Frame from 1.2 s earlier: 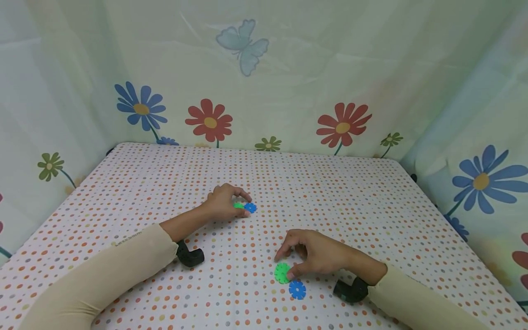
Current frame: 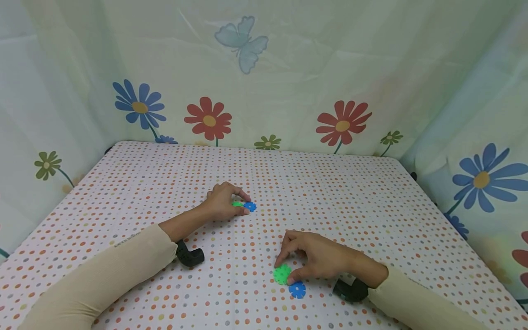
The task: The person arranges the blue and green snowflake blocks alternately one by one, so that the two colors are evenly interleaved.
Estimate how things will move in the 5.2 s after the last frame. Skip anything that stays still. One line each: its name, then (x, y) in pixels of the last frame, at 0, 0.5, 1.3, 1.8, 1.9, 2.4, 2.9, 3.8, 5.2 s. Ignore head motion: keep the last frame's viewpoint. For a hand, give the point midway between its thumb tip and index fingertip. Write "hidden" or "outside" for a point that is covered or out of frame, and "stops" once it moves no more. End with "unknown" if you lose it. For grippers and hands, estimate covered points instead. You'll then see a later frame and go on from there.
green snowflake block: (282, 274) (281, 280) (282, 285) (283, 280) (282, 277) (279, 268) (280, 260) (281, 250) (271, 214)
right hand: (292, 275) (290, 281) (292, 286) (292, 281) (291, 279) (287, 273) (286, 261) (290, 252) (282, 215)

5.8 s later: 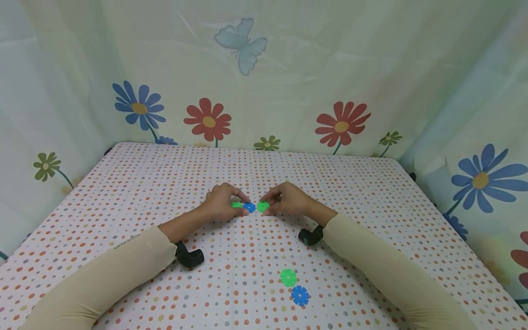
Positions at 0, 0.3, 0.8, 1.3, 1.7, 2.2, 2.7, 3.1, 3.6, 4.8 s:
left hand: (261, 207) (261, 207) (261, 207) (260, 207) (260, 207) (261, 207) (272, 206) stops
right hand: (274, 208) (273, 208) (273, 208) (273, 208) (273, 206) (282, 221) (298, 267) (309, 290) (310, 302) (311, 300)

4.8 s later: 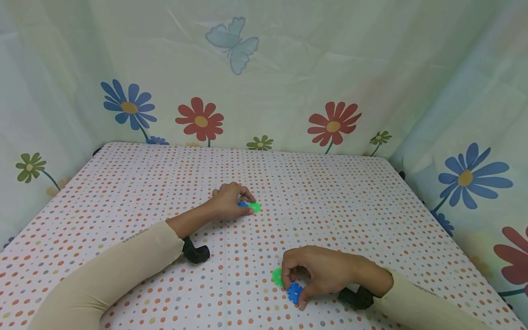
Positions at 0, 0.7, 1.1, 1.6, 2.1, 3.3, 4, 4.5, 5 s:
blue snowflake block: (295, 293) (296, 290) (295, 289) (300, 266) (291, 238) (268, 206) stops
right hand: (304, 298) (302, 299) (304, 292) (309, 269) (302, 242) (278, 207) stops

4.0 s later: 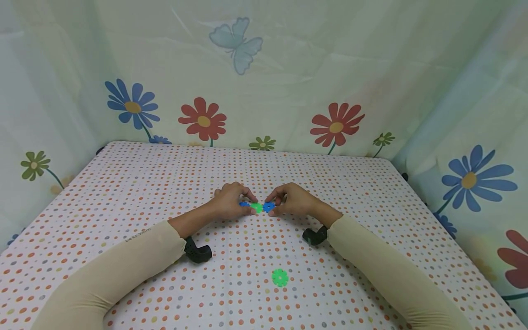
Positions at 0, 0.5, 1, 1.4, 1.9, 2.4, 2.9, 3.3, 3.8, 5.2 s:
left hand: (268, 207) (269, 207) (268, 207) (268, 207) (269, 207) (274, 205) (280, 207) stops
right hand: (279, 208) (279, 208) (279, 208) (279, 206) (282, 209) (285, 256) (290, 273) (290, 277) (292, 274) (289, 278)

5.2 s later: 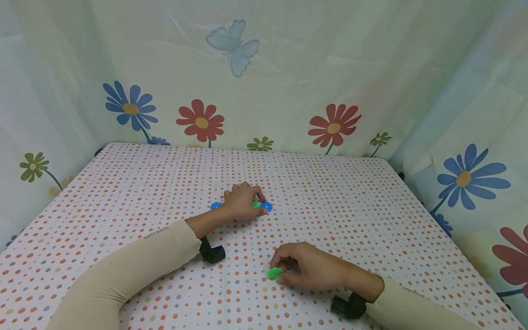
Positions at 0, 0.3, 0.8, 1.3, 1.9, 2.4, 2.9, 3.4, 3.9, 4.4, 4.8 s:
green snowflake block: (275, 273) (272, 271) (272, 276) (274, 278) (274, 274) (284, 242) (287, 213) (281, 204) stops
right hand: (286, 276) (282, 275) (281, 280) (282, 279) (283, 276) (293, 243) (296, 213) (291, 203) stops

